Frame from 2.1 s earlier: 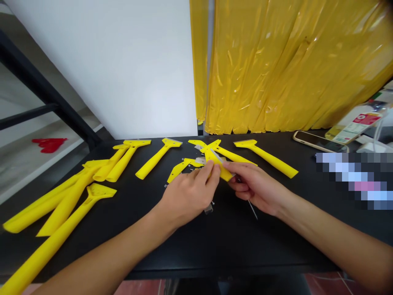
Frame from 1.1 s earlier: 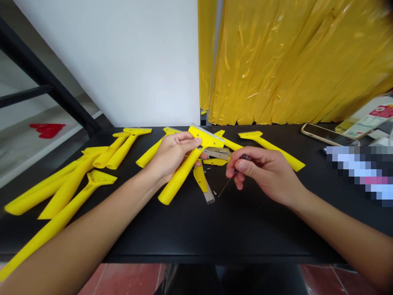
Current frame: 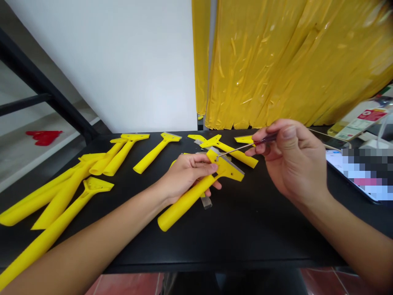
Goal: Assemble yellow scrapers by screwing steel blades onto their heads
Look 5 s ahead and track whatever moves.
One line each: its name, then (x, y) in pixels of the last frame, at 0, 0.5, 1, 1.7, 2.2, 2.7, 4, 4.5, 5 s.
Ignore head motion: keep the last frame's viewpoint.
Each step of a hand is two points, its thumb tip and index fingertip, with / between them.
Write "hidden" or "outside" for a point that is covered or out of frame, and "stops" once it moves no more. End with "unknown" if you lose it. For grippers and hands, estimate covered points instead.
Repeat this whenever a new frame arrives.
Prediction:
yellow scraper with steel blade: (198, 190) (194, 198) (194, 197) (192, 195) stops
thin screwdriver with dark handle: (252, 145) (251, 147) (250, 147) (249, 150) (249, 152) (249, 151) (250, 152) (250, 156) (251, 156)
left hand: (222, 168)/(220, 167) (222, 168)/(220, 171) (222, 168)/(220, 170) (220, 166)/(219, 167) (221, 164)/(219, 166) (219, 162)/(221, 164) (217, 159)/(221, 164) (220, 165)/(220, 164) (222, 166)/(219, 167)
right hand: (282, 128)/(271, 132) (279, 130)/(268, 136) (282, 131)/(269, 136) (283, 134)/(271, 138) (275, 142)/(266, 142) (278, 142)/(268, 143) (281, 145)/(269, 145) (278, 150)/(268, 147) (279, 153)/(270, 152)

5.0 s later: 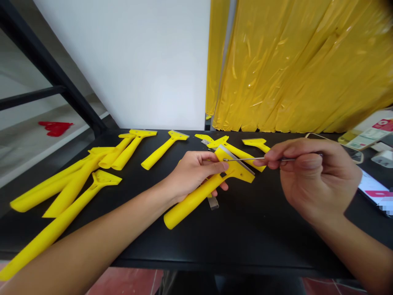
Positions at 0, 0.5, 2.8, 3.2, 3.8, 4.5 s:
thin screwdriver with dark handle: (269, 159) (270, 159) hidden (270, 166) (269, 158) (254, 154)

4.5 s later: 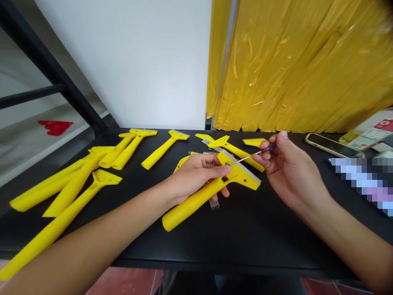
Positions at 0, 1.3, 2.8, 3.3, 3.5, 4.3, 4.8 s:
yellow scraper with steel blade: (203, 194) (200, 192) (206, 201) (215, 188) (217, 187) (210, 203) (210, 208)
thin screwdriver with dark handle: (255, 153) (247, 157) (252, 164) (251, 167) (252, 167) (279, 153) (270, 155)
left hand: (235, 170)/(230, 171) (228, 165)/(224, 169) (233, 167)/(228, 169) (236, 173)/(232, 180) (235, 174)/(229, 183) (234, 169)/(230, 175) (237, 174)/(234, 178)
right hand: (285, 131)/(271, 142) (266, 137)/(258, 145) (237, 166)/(234, 165) (236, 171)/(235, 173) (235, 171)/(235, 174) (283, 142)/(265, 134) (274, 152)/(269, 146)

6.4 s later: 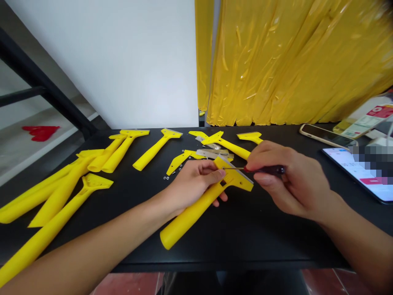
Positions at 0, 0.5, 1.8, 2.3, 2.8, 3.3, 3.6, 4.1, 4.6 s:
yellow scraper with steel blade: (200, 206) (199, 202) (191, 160) (192, 155) (198, 154) (193, 154) stops
thin screwdriver with dark handle: (255, 169) (260, 160) (241, 152) (237, 154) (231, 167) (236, 155) (235, 157) (230, 162) (233, 158)
left hand: (232, 172)/(227, 178) (229, 170)/(223, 175) (205, 151)/(202, 149) (202, 150)/(201, 142) (203, 156)/(211, 143) (202, 150)/(206, 141) (202, 150)/(203, 141) stops
right hand: (251, 179)/(246, 173) (251, 157)/(274, 168) (247, 148)/(247, 167) (237, 157)/(243, 170) (228, 166)/(221, 179) (235, 162)/(230, 161) (239, 155)/(233, 170) (231, 163)/(228, 179) (233, 159)/(228, 168)

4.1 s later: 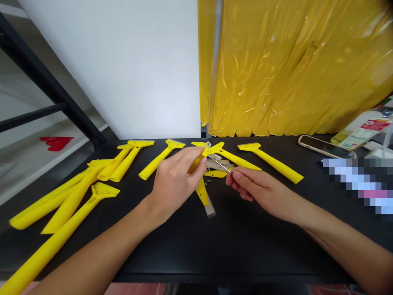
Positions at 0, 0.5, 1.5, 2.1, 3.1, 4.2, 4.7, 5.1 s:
yellow scraper with steel blade: (195, 165) (195, 165) (197, 167) (204, 165) (204, 165) (206, 164) (199, 172) (192, 191)
thin screwdriver with dark handle: (231, 173) (233, 169) (233, 168) (234, 173) (232, 175) (245, 170) (234, 171) (240, 167)
left hand: (202, 161)/(205, 153) (202, 160)/(204, 152) (205, 163)/(209, 154) (208, 167)/(214, 158) (208, 170)/(218, 160) (215, 173)/(224, 166) (211, 165)/(216, 158) (212, 167)/(212, 163)
right hand: (232, 174)/(229, 189) (233, 170)/(229, 179) (234, 168)/(237, 180) (230, 174)/(232, 177) (231, 173)/(229, 186) (236, 175)/(233, 178) (230, 176)/(229, 171) (240, 170)/(230, 160)

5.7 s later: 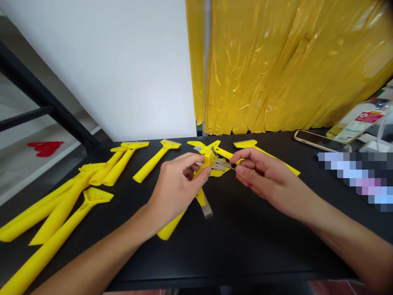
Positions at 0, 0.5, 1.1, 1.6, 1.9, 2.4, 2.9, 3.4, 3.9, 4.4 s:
yellow scraper with steel blade: (187, 195) (185, 194) (181, 191) (181, 194) (183, 194) (174, 172) (171, 158) (163, 154) (170, 155) (172, 155)
thin screwdriver with dark handle: (237, 166) (234, 166) (237, 157) (241, 160) (242, 155) (261, 145) (273, 167) (242, 175) (229, 181) (218, 181)
left hand: (209, 170)/(209, 166) (208, 168)/(208, 165) (206, 160)/(202, 159) (208, 163)/(206, 162) (209, 165)/(204, 164) (190, 147)/(186, 149) (194, 150)/(195, 144) (179, 149)/(185, 140) (184, 154)/(190, 145) (185, 157)/(192, 148)
right hand: (236, 167)/(231, 164) (233, 169)/(227, 165) (245, 165)/(243, 148) (243, 166)/(241, 160) (246, 160)/(248, 151) (278, 126)/(265, 144) (276, 130)/(275, 140) (209, 186)/(205, 188) (199, 189)/(198, 186) (209, 186)/(202, 186)

